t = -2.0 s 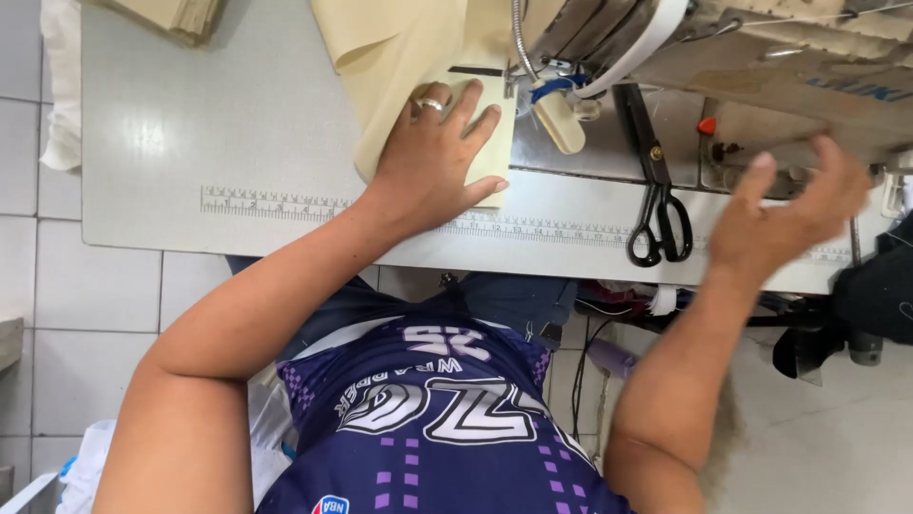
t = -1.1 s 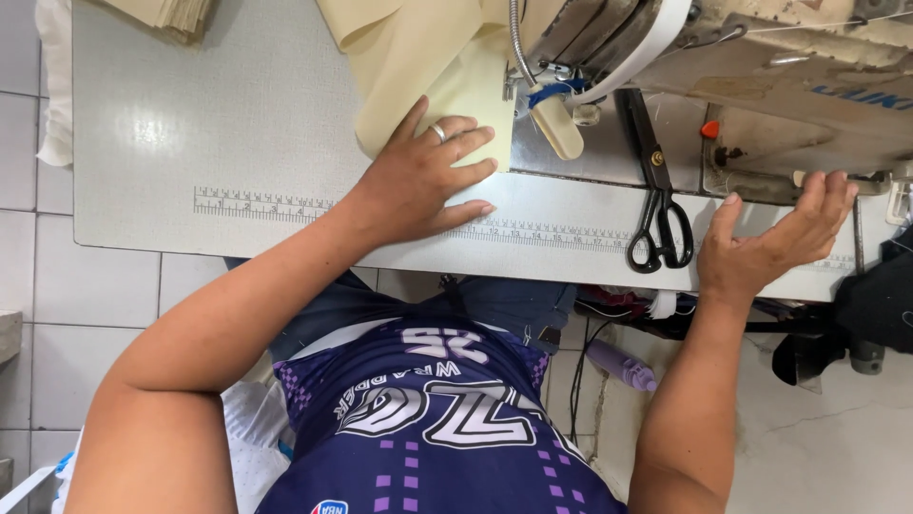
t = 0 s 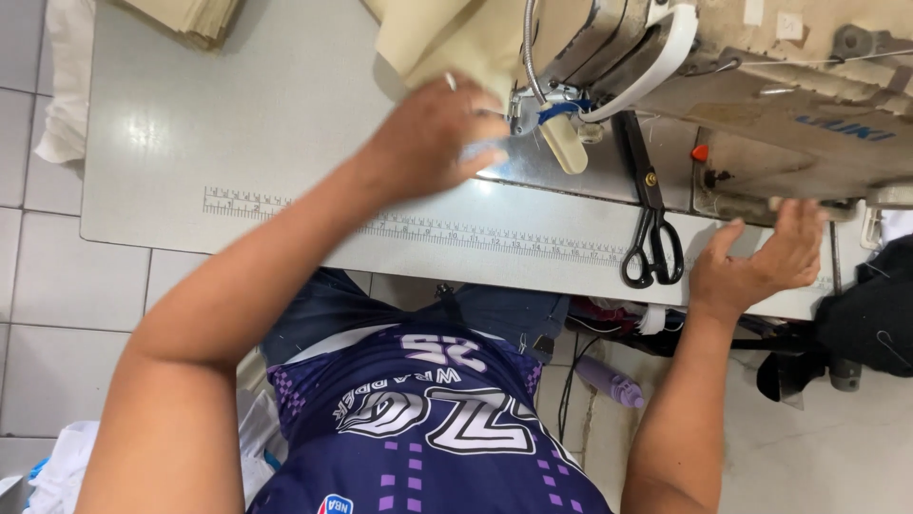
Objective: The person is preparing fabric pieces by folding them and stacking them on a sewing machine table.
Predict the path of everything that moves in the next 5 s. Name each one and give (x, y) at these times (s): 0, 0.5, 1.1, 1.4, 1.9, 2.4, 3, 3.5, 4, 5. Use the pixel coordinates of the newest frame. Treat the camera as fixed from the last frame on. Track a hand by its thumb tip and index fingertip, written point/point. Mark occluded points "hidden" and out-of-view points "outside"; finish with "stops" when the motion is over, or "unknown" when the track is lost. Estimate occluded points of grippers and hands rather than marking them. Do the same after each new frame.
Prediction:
beige fabric piece: (445, 36) (428, 18) stops
beige fabric piece: hidden hidden hidden hidden outside outside (303, 48) (332, 140) (334, 145) (331, 165)
left hand: (501, 154)/(503, 138) outside/(628, 475) outside outside outside outside (385, 171)/(389, 183) (464, 204)/(452, 152) (414, 129)/(406, 89) (404, 130)/(390, 122)
right hand: (738, 227)/(789, 202) (727, 222)/(789, 203) (730, 223)/(792, 205) (725, 223)/(787, 204) (725, 225)/(790, 205) (724, 224)/(790, 205) (723, 224)/(787, 205) (725, 226)/(787, 205) (623, 243)/(634, 237) (488, 266)/(488, 269)

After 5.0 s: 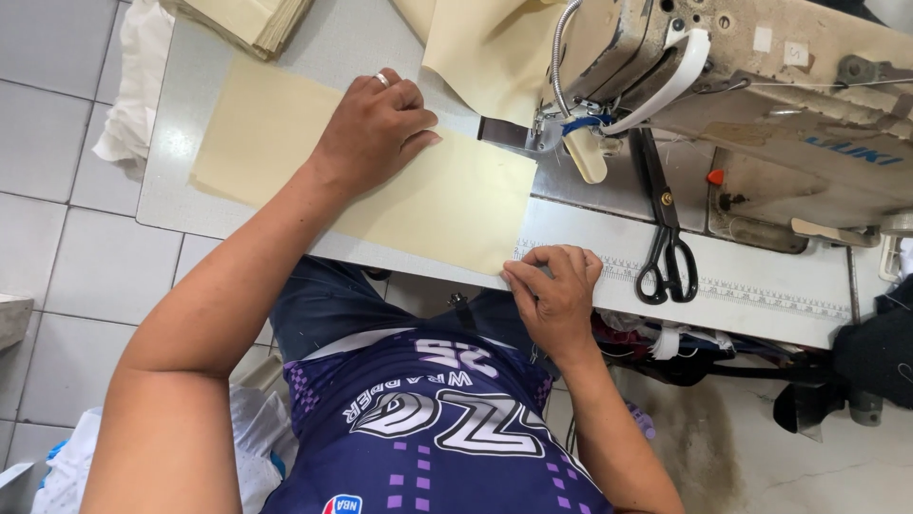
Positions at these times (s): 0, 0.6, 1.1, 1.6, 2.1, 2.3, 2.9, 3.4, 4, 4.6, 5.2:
beige fabric piece: (365, 166) (365, 166) (367, 170) (363, 166) (365, 163) (370, 147) (372, 135) (377, 125) (387, 91) (388, 66) (376, 43)
left hand: (434, 139)/(422, 130) (432, 138)/(416, 130) (432, 137)/(416, 131) (502, 228)/(507, 196) (504, 248)/(518, 189) (509, 232)/(529, 171) (514, 222)/(532, 151) (515, 207)/(523, 128) (526, 162)/(541, 87) (519, 99)/(519, 54) (327, 80)/(314, 84)
right hand: (506, 269)/(507, 272) (503, 263)/(502, 265) (502, 262)/(502, 266) (510, 260)/(511, 261) (530, 260)/(529, 246) (595, 244)/(600, 239) (744, 245)/(818, 226) (733, 243)/(816, 225) (731, 243)/(815, 226) stops

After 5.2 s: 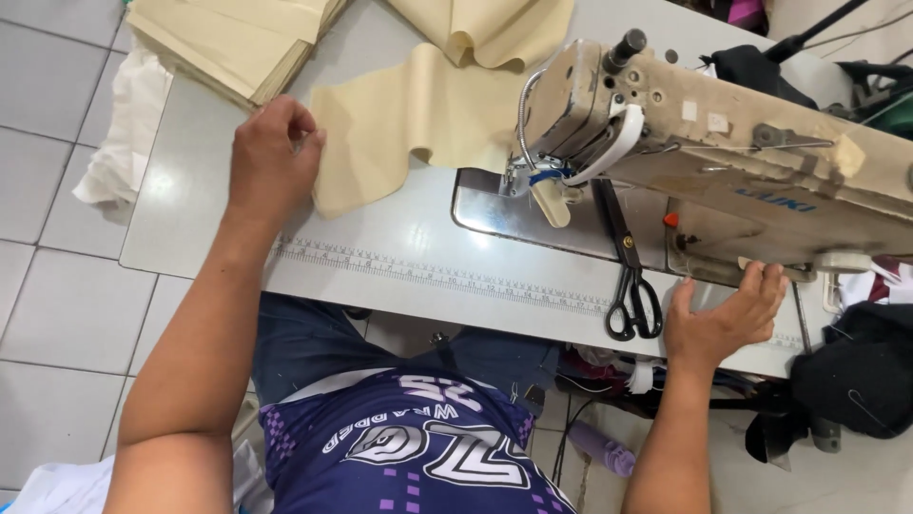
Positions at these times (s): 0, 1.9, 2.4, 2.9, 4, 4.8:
beige fabric piece: hidden (284, 38) (280, 22) (395, 97) (459, 186) (457, 187)
left hand: (317, 134)/(306, 138) (283, 32)/(248, 14) (272, 6)/(270, 24) (437, 206)/(433, 208) (457, 131)/(441, 136) (467, 118)/(441, 126)
right hand: (693, 285)/(757, 267) (695, 285)/(758, 268) (695, 292)/(750, 274) (444, 238)/(446, 227) (524, 264)/(535, 290) (522, 267)/(526, 290)

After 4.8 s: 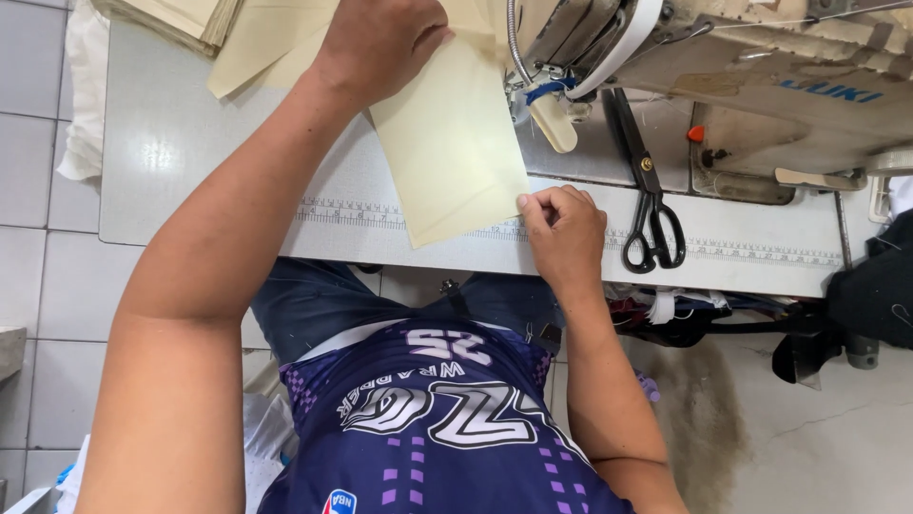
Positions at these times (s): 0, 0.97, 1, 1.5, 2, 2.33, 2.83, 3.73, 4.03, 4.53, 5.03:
beige fabric piece: (445, 114) (446, 123) (447, 122) (428, 97) (439, 107) (442, 106) (445, 107) (410, 84) (416, 75) (430, 93) (429, 73)
left hand: (449, 28)/(420, 42) (459, 52)/(462, 19) (459, 52)/(462, 19) (471, 196)/(490, 177) (399, 23)/(363, 46) (411, 10)/(390, 23) unknown
right hand: (525, 199)/(531, 224) (522, 207)/(527, 226) (522, 208)/(527, 226) (520, 198)/(533, 192) (523, 200)/(533, 198) (522, 200)/(531, 196) (522, 199)/(519, 193) (534, 146)/(508, 118) (594, 145)/(596, 133) (724, 195)/(813, 172) (724, 192)/(811, 173)

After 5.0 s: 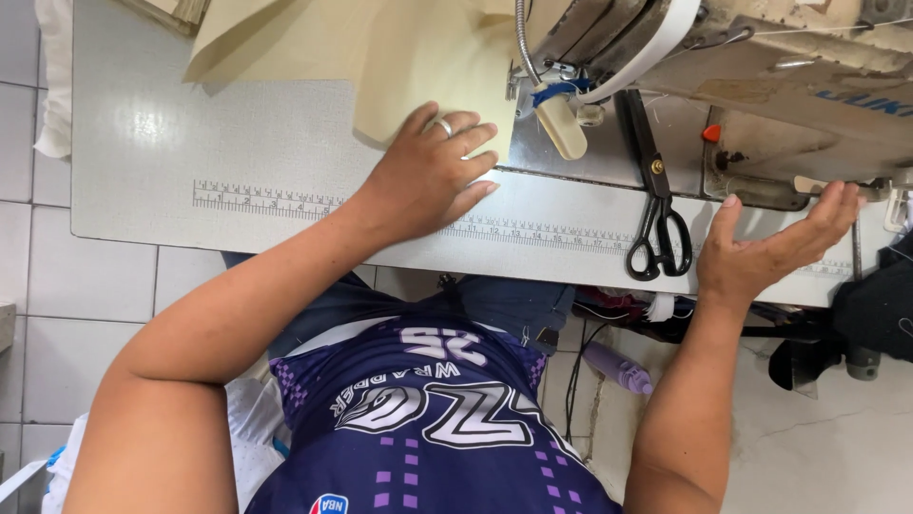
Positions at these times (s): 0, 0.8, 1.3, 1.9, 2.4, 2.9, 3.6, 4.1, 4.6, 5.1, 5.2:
beige fabric piece: (431, 64) (413, 25) (383, 38) stops
beige fabric piece: hidden hidden outside outside outside outside (246, 114) (315, 147) (326, 165) stops
left hand: (494, 186)/(488, 164) (485, 117)/(484, 102) outside outside outside outside (391, 202)/(382, 193) (434, 166)/(433, 125) (195, 77)/(185, 48) (197, 115)/(170, 102) (191, 115)/(171, 105)
right hand: (739, 198)/(836, 184) (751, 208)/(808, 190) (732, 204)/(809, 189) (730, 208)/(806, 191) (728, 209)/(807, 191) (730, 208)/(808, 190) (732, 203)/(807, 187) (734, 206)/(810, 186) (501, 268)/(501, 255) (496, 265)/(488, 257) (497, 264)/(491, 257)

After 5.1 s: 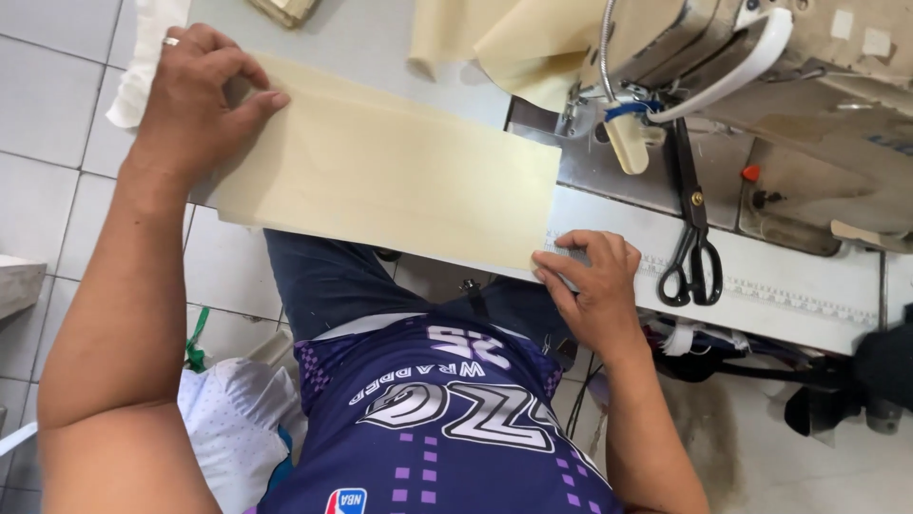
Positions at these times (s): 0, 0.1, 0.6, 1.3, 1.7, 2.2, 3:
beige fabric piece: (388, 164) (392, 160) (389, 165) (389, 164) (394, 167) (398, 163) (401, 116)
left hand: (284, 98)/(263, 83) (278, 97)/(263, 86) (273, 77)/(265, 73) (282, 65)/(265, 64) (288, 67)/(266, 65) (324, 80)/(310, 52) (547, 219)/(564, 148)
right hand: (539, 270)/(534, 261) (540, 269)/(536, 261) (534, 265)/(535, 262) (529, 261)/(531, 268) (528, 263)/(529, 267) (531, 262)/(530, 268) (671, 247)/(678, 242)

